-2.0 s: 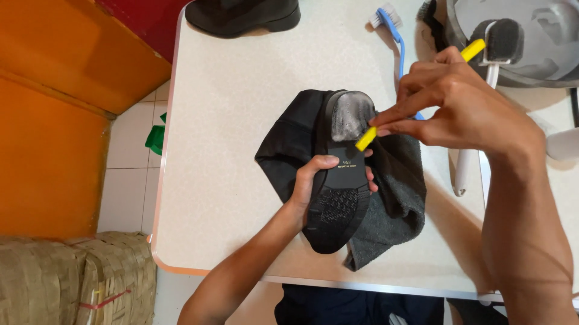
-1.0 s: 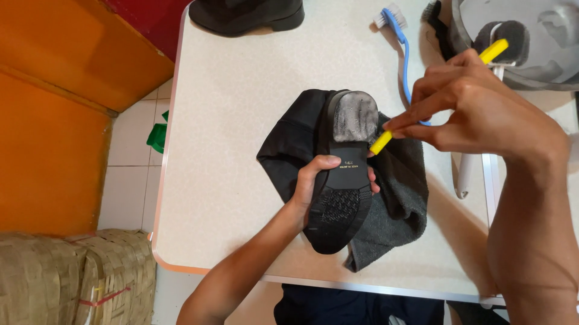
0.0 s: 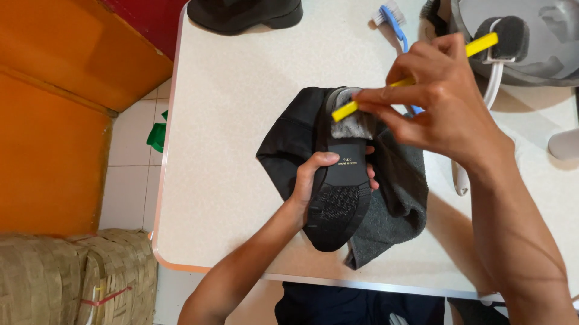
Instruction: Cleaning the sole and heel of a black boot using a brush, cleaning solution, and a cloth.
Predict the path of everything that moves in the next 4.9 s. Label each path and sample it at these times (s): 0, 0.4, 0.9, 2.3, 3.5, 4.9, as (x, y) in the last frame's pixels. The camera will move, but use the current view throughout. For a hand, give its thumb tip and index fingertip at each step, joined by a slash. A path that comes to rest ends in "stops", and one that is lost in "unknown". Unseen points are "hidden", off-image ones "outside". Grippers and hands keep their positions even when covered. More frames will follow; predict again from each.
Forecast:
yellow toothbrush: (414, 78) (533, 42) (565, 119) (532, 127) stops
dark gray cloth: (393, 192) (393, 192) (393, 192) (406, 184) (381, 182) (396, 178)
left hand: (334, 157)/(371, 151) (336, 161)/(374, 154) (340, 165)/(376, 159) (341, 157)/(379, 158) (343, 164)/(356, 169) (349, 161)/(372, 166)
right hand: (359, 106)/(353, 97) (484, 35)/(467, 21) (577, 108)/outside (425, 152)/(431, 157) (378, 99)/(387, 106) (387, 132)/(384, 128)

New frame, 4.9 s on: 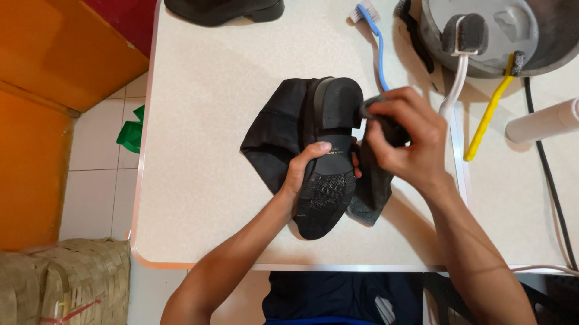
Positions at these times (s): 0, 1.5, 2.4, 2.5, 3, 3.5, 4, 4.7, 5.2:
dark gray cloth: (378, 158) (377, 145) (377, 151) (374, 148) (374, 154) (371, 143) (367, 138) (375, 133) (379, 136)
left hand: (335, 142)/(356, 147) (343, 142)/(354, 139) (331, 148)/(354, 151) (329, 149)/(349, 139) (329, 151)/(342, 141) (339, 149)/(349, 142) (331, 144)/(346, 143) (329, 146)/(355, 153) (330, 146)/(358, 162)
right hand: (371, 111)/(368, 106) (367, 98)/(362, 98) (363, 110)/(357, 110) (356, 120)/(350, 120) (352, 122)/(347, 121) (344, 107)/(340, 110) (353, 86)/(346, 85) (375, 72)/(366, 69) (367, 94)/(357, 97)

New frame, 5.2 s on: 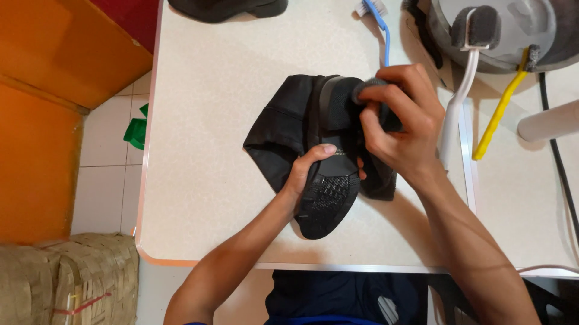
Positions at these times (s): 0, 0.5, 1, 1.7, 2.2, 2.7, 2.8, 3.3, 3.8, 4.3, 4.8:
black ankle boot: (315, 153) (313, 154) (303, 148) (288, 125) (307, 122) (307, 122) (306, 123) (308, 121) (302, 122) stops
dark gray cloth: (381, 140) (382, 154) (382, 157) (373, 152) (380, 162) (396, 124) (394, 121) (399, 126) (393, 131) (390, 139) (392, 136)
left hand: (333, 148)/(361, 164) (318, 146)/(355, 136) (289, 149)/(336, 147) (297, 154)/(334, 128) (327, 168)/(348, 160) (356, 170)/(357, 154) (355, 167)/(353, 148) (354, 164)/(345, 153) (347, 160)/(343, 141) (348, 159)/(336, 137) (348, 159)/(340, 136)
right hand: (370, 96)/(359, 100) (395, 122)/(385, 130) (395, 124)/(380, 118) (392, 118)/(393, 111) (380, 126)/(382, 115) (406, 117)/(409, 117) (394, 130)/(388, 133) (415, 107)/(417, 107) (393, 128)/(387, 128) (390, 107)/(383, 104) (387, 103)/(383, 99)

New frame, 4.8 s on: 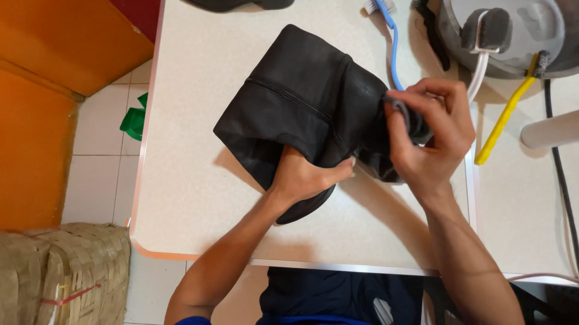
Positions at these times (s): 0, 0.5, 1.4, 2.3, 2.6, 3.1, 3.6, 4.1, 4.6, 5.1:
black ankle boot: (306, 117) (296, 115) (289, 128) (316, 132) (315, 134) (317, 133) (317, 133) (278, 116) (263, 111) (265, 114)
dark gray cloth: (398, 135) (382, 144) (381, 142) (384, 145) (381, 147) (384, 147) (387, 146) (374, 143) (371, 132) (365, 135)
thin pick tool: (446, 81) (446, 81) (446, 81) (446, 81) (446, 81) (446, 81) (446, 81) (446, 81) (446, 81) (429, 92)
left hand: (351, 157)/(343, 133) (341, 143)/(337, 122) (280, 130)/(326, 126) (342, 157)/(336, 126) (339, 155)/(337, 130) (333, 150)/(342, 133) (329, 144)/(347, 133) (266, 99)/(313, 100) (250, 90)/(298, 90) (258, 95)/(303, 93)
right hand: (395, 101)/(391, 98) (381, 130)/(369, 129) (401, 120)/(406, 115) (377, 117)/(384, 114) (374, 120)/(384, 118) (375, 119)/(384, 118) (392, 111)/(401, 112) (467, 96)/(465, 85) (382, 116)/(385, 100) (425, 53)/(426, 50)

